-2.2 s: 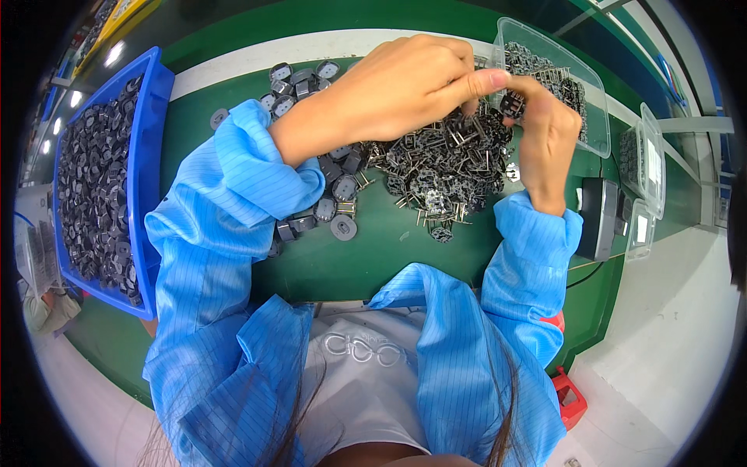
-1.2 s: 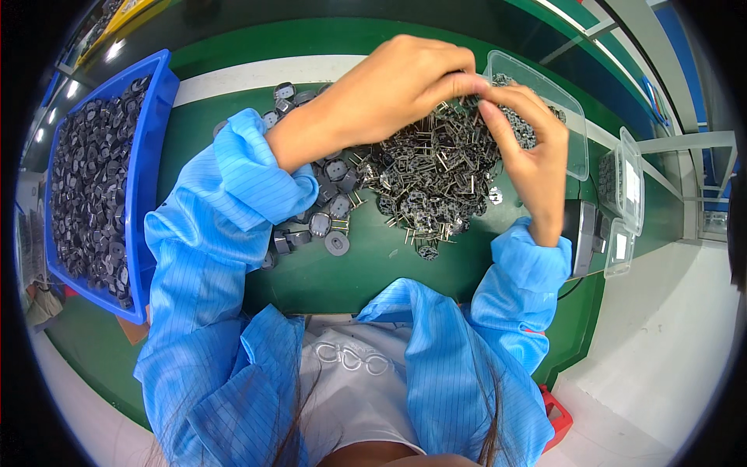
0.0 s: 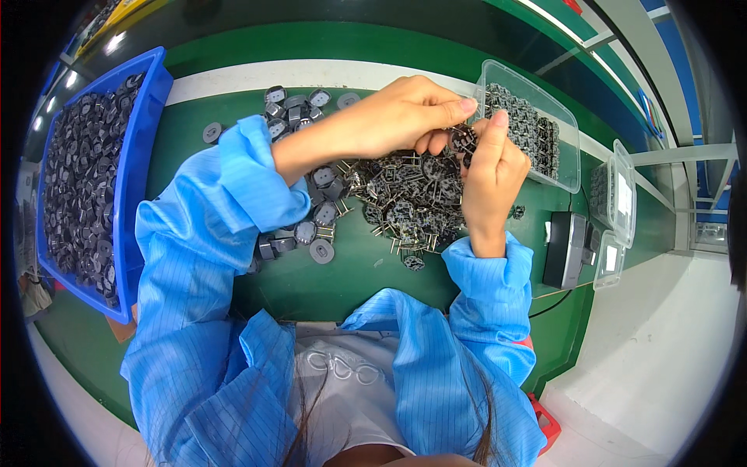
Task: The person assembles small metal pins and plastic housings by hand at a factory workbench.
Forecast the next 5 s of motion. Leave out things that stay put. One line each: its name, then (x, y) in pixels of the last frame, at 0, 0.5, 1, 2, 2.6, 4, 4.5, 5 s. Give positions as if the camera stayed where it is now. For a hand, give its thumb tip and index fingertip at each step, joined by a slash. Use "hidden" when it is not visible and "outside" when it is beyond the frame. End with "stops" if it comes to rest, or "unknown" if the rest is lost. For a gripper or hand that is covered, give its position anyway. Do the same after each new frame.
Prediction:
row of black metal pin parts: (463, 140) (467, 143) (469, 136) (449, 115) hidden hidden hidden hidden
row of black metal pin parts: hidden hidden hidden hidden hidden (461, 106) (465, 126) (469, 107)
left hand: (476, 109)/(450, 139) (483, 121)/(459, 136) (479, 113)/(458, 134) (465, 101)/(448, 115) (461, 117)/(423, 127) (454, 119)/(452, 86) (452, 153)/(446, 110) (460, 110)/(443, 95)
right hand: (492, 114)/(461, 137) (498, 114)/(479, 106) (511, 115)/(468, 134) (521, 109)/(477, 159) (556, 140)/(562, 146) (493, 131)/(499, 126) (489, 140)/(496, 132) (494, 118)/(498, 115)

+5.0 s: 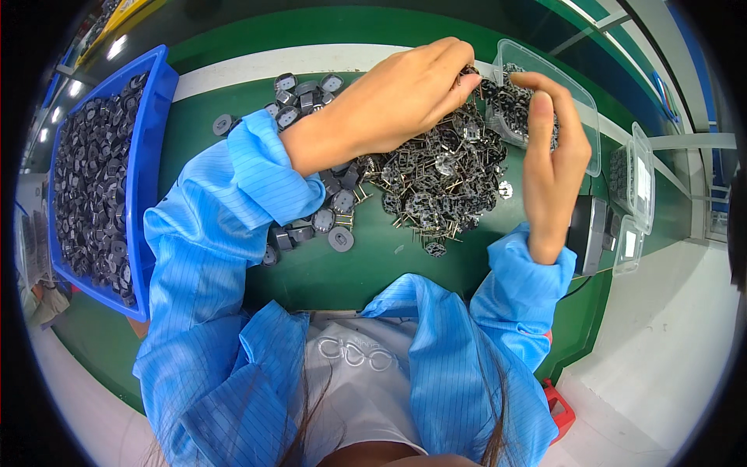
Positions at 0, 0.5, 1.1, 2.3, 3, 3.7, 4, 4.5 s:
row of black metal pin parts: (488, 89) (481, 111) (505, 116) (504, 134) (488, 123) (475, 98) (480, 121) (469, 122)
left hand: (479, 91)/(460, 76) (490, 99)/(461, 117) (475, 147)/(473, 109) (506, 112)/(475, 121) (485, 97)/(460, 106) (469, 51)/(461, 86) (487, 101)/(459, 105) (485, 79)/(473, 119)
right hand: (515, 100)/(518, 97) (524, 88)/(485, 114) (541, 93)/(536, 83) (437, 192)/(554, 62) (520, 90)/(484, 109) (538, 90)/(475, 126) (507, 84)/(472, 117) (497, 84)/(458, 136)

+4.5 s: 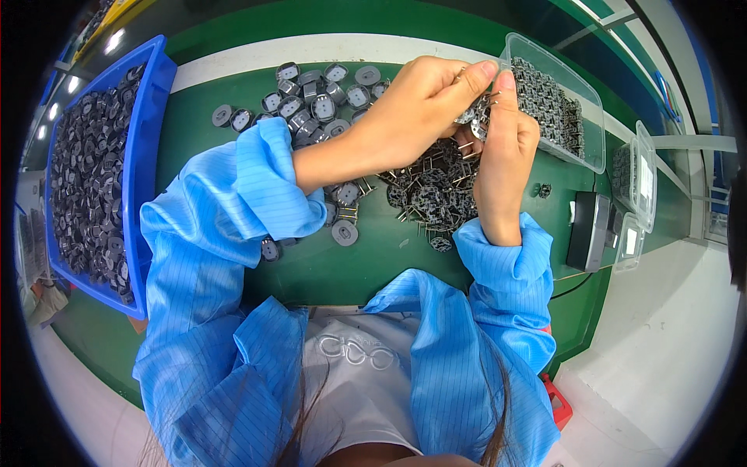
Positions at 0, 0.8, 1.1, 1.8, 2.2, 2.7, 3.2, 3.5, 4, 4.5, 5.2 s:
row of black metal pin parts: (479, 114) (483, 115) (490, 109) (515, 137) (500, 168) (504, 165) (490, 111) (494, 123) hidden hidden hidden
left hand: (496, 71)/(482, 112) (501, 91)/(473, 98) (497, 121)/(462, 108) (487, 178)/(495, 121) (481, 199)/(509, 151) (490, 183)/(503, 152) (498, 110)/(486, 98) (508, 100)/(483, 115) (492, 118)/(477, 111) (491, 101)/(465, 107) (478, 92)/(458, 96)
right hand: (507, 77)/(467, 129) (507, 78)/(485, 123) (510, 82)/(510, 124) (604, 105)/(503, 91) (588, 97)/(473, 89) (572, 92)/(476, 93) (532, 101)/(496, 116) (553, 104)/(503, 142) (508, 107)/(514, 132) (584, 124)/(591, 126) (596, 127)/(609, 127)

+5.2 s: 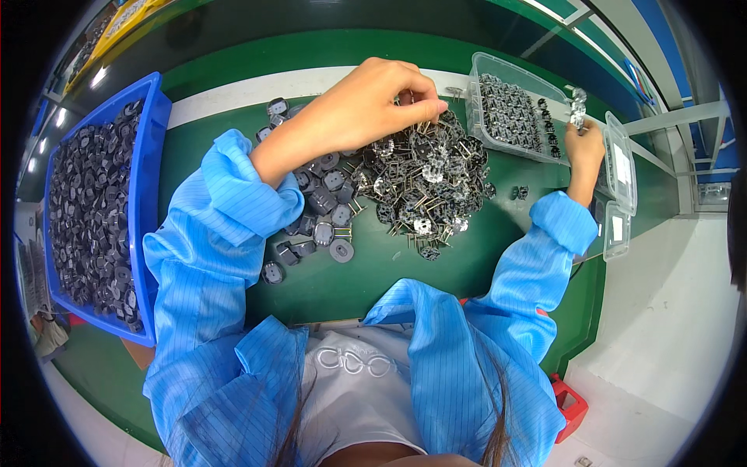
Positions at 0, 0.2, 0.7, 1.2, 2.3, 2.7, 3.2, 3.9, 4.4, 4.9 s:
row of black metal pin parts: (577, 110) (542, 91) (451, 103) (462, 115) (453, 122) (465, 144) (460, 140) (467, 118) (475, 119) (478, 131)
left hand: (445, 112)/(429, 117) (447, 104)/(440, 86) (450, 89)/(434, 83) (461, 88)/(443, 110) (463, 94)/(450, 139) (468, 133)/(442, 130) (459, 121)/(445, 121) (463, 113)/(465, 114) (464, 110)/(468, 104) (460, 113)/(439, 118)
right hand: (564, 124)/(577, 122) (552, 107)/(542, 94) (445, 111)/(442, 116) (466, 113)/(449, 139) (466, 115)/(448, 128) (507, 121)/(454, 106) (466, 105)/(456, 145) (506, 102)/(481, 118) (529, 101)/(474, 115) (472, 103)/(480, 105)

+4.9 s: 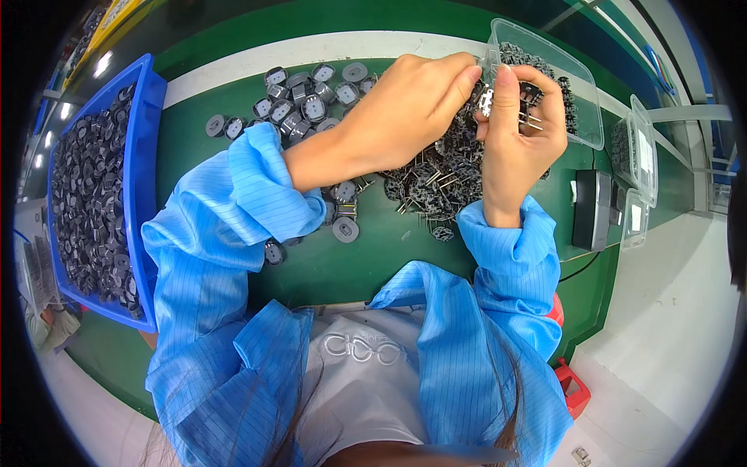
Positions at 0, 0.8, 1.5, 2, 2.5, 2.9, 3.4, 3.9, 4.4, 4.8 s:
row of black metal pin parts: (500, 103) (487, 117) (501, 107) (489, 104) (499, 105) (500, 111) (505, 101) (488, 99) (485, 92) (493, 102)
left hand: (480, 81)/(456, 86) (490, 105)/(466, 100) (497, 108)/(465, 97) (485, 88)/(455, 78) (497, 108)/(467, 100) (506, 108)/(488, 132) (485, 102)/(460, 90) (479, 85)/(462, 89) (478, 79)/(469, 87) (478, 97)/(457, 93)
right hand: (493, 70)/(503, 73) (532, 87)/(490, 46) (563, 81)/(505, 73) (520, 70)/(478, 92) (550, 97)/(496, 110) (560, 89)/(498, 102) (525, 74)/(518, 94) (526, 75)/(480, 84) (527, 68)/(482, 86) (525, 65)/(482, 89)

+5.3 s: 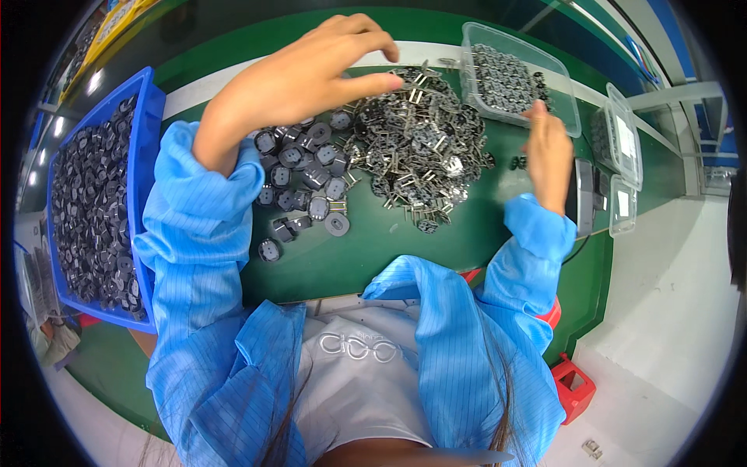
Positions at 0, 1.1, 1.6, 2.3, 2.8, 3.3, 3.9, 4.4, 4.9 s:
clear plastic tray of pin parts: (518, 79) (648, 139) (635, 138) (634, 147) stops
pile of metal pin parts: (418, 142) (418, 142) (418, 142) (447, 123) (457, 122) (434, 112) stops
pile of grey plastic housings: (301, 166) (301, 166) (301, 166) (295, 151) (304, 146) (307, 153) stops
grey plastic housing: hidden hidden hidden hidden hidden hidden (285, 67) (314, 46) (312, 41)
black disc with metal pins: hidden hidden hidden hidden hidden (446, 59) (353, 23) (338, 29) (324, 33)
left hand: (391, 87)/(390, 60) (275, 232)/(246, 112) (287, 274)/(250, 135) (338, 265)/(355, 181) (383, 239)/(399, 211) (338, 90)/(354, 64) (282, 90)/(288, 66) (315, 69)/(315, 34) (315, 61)/(311, 35)
right hand: (537, 104)/(529, 112) (663, 160)/(653, 170) (650, 135)/(656, 139) (406, 130)/(403, 109) (458, 73)/(461, 58) (439, 56)/(445, 58) (347, 26)/(346, 23) (340, 34)/(332, 16) (323, 30)/(327, 12)

